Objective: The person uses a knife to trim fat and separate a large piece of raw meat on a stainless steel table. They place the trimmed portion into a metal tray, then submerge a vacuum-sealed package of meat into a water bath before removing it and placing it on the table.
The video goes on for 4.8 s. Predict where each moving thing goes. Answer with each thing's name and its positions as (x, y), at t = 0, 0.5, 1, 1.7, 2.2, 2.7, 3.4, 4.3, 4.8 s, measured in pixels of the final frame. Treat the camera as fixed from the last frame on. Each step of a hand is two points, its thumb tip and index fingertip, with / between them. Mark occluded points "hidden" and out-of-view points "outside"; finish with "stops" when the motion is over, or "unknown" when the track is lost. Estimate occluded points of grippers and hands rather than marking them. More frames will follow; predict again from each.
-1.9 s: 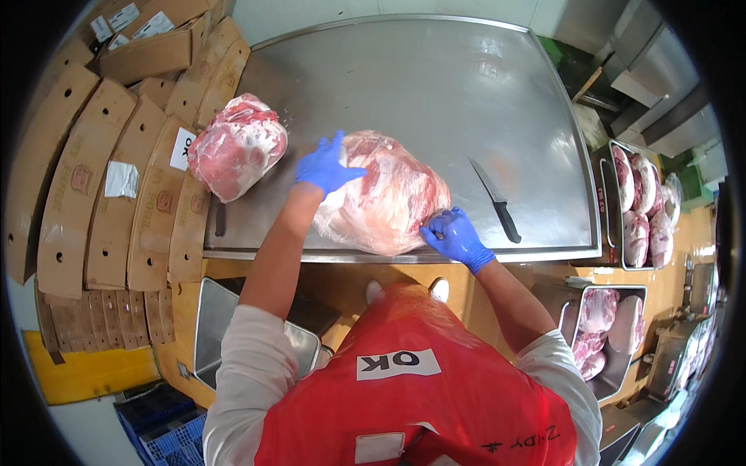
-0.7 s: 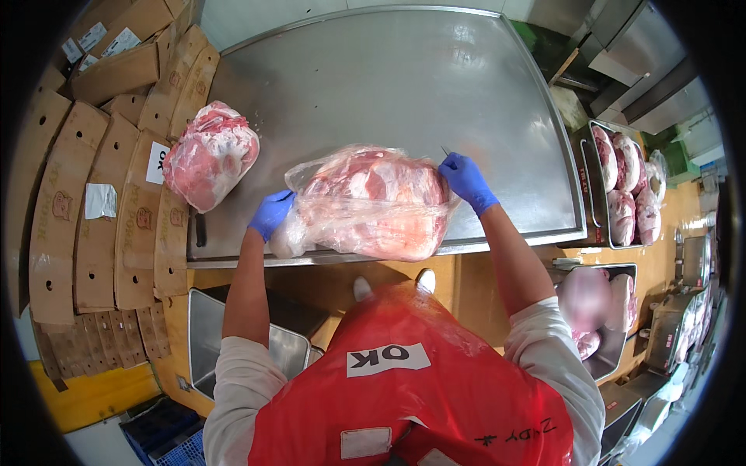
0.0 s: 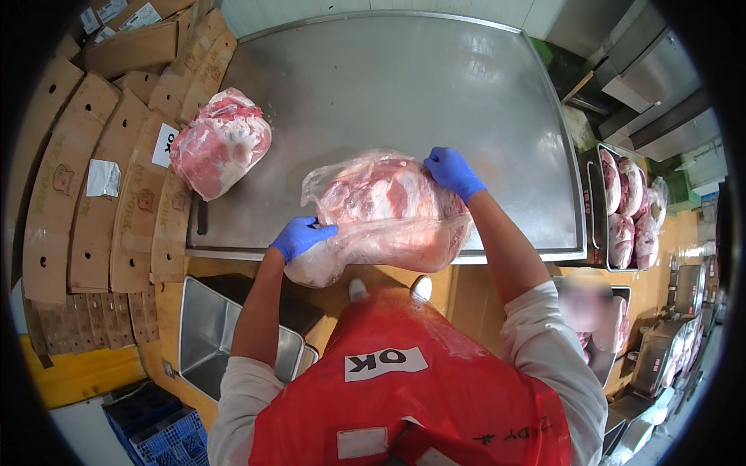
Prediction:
large raw pork leg with fat cap: (390, 210) (402, 207) (398, 210) (397, 214) (399, 210) (400, 203) (402, 204) (398, 204) (373, 225)
clear plastic meat bag: (364, 236) (374, 235) (373, 245) (380, 251) (370, 249) (369, 242) (354, 228) (353, 231) (354, 279)
left hand: (334, 230)/(330, 231) (336, 235)/(336, 237) (345, 267)/(344, 263) (349, 253)/(353, 251) (334, 235)/(335, 225) (330, 231)/(332, 225) (300, 223)/(316, 214) (324, 214)/(339, 207) (330, 271)/(340, 264)
right hand: (423, 158)/(431, 161) (427, 152)/(431, 151) (470, 163)/(467, 168) (468, 223)/(465, 237) (446, 266)/(444, 261) (459, 263)/(465, 252) (433, 266)/(432, 261) (456, 222)/(462, 209) (448, 212)/(429, 209)

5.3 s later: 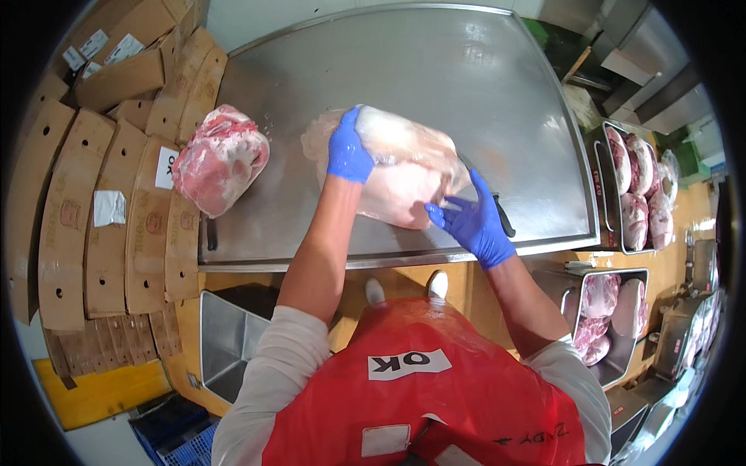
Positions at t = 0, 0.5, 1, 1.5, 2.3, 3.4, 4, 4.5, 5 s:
large raw pork leg with fat cap: (399, 177) (400, 109) (400, 109) (400, 109) (398, 129) (398, 140) (396, 144) (387, 172) (377, 161)
clear plastic meat bag: (390, 142) (344, 222) (346, 239) (396, 195) (413, 218) (399, 234) (408, 230) (404, 154) (371, 166)
left hand: (355, 107)/(371, 106) (284, 286)/(295, 279) (294, 294)/(295, 276) (368, 173)/(363, 171) (391, 186)/(389, 185) (389, 209)/(372, 203) (380, 199)/(384, 200) (348, 105)/(356, 109) (314, 131)/(330, 128)
right hand: (472, 174)/(443, 190) (441, 214)/(443, 210) (376, 239)/(367, 219) (402, 247)/(412, 252) (392, 159)/(378, 122) (442, 166)/(467, 141) (448, 183)/(444, 184) (471, 170)/(467, 172) (420, 229)/(411, 225)

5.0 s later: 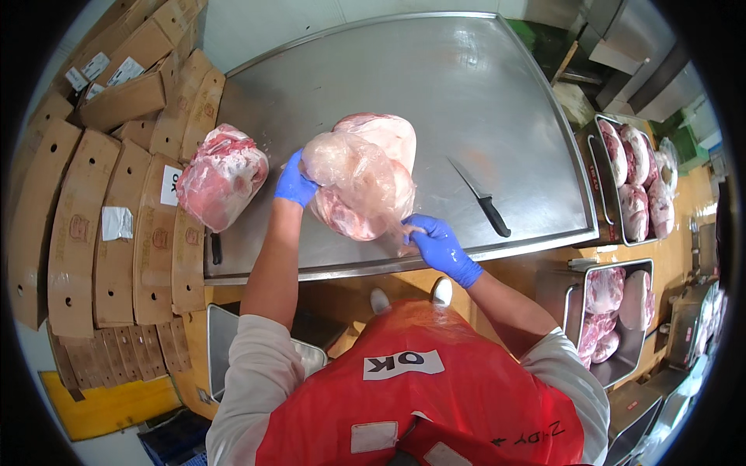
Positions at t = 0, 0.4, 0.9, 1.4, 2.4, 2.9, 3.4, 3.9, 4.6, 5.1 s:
large raw pork leg with fat cap: (367, 172) (356, 174) (352, 202) (334, 174) (332, 200) (340, 175) (339, 183) (363, 187) (365, 181) (359, 187)
clear plastic meat bag: (359, 177) (339, 181) (216, 184) (300, 201) (296, 177) (293, 169) (309, 157) (329, 153) (336, 159) (337, 154)
left hand: (304, 149)/(318, 144) (289, 175)/(304, 168) (316, 176)/(306, 160) (277, 203)/(285, 190) (337, 192)/(315, 172) (307, 178)/(300, 164) (332, 185)/(276, 157) (338, 182)/(299, 153) (338, 211)/(341, 212) (327, 201)/(336, 200)
right hand: (409, 233)/(401, 230) (363, 131)/(345, 136) (145, 178)/(170, 176) (355, 228)/(350, 190) (290, 173)/(298, 175) (339, 181)/(334, 158) (336, 161)/(339, 161) (341, 164)/(349, 167) (346, 181)/(358, 162) (343, 168)/(353, 160)

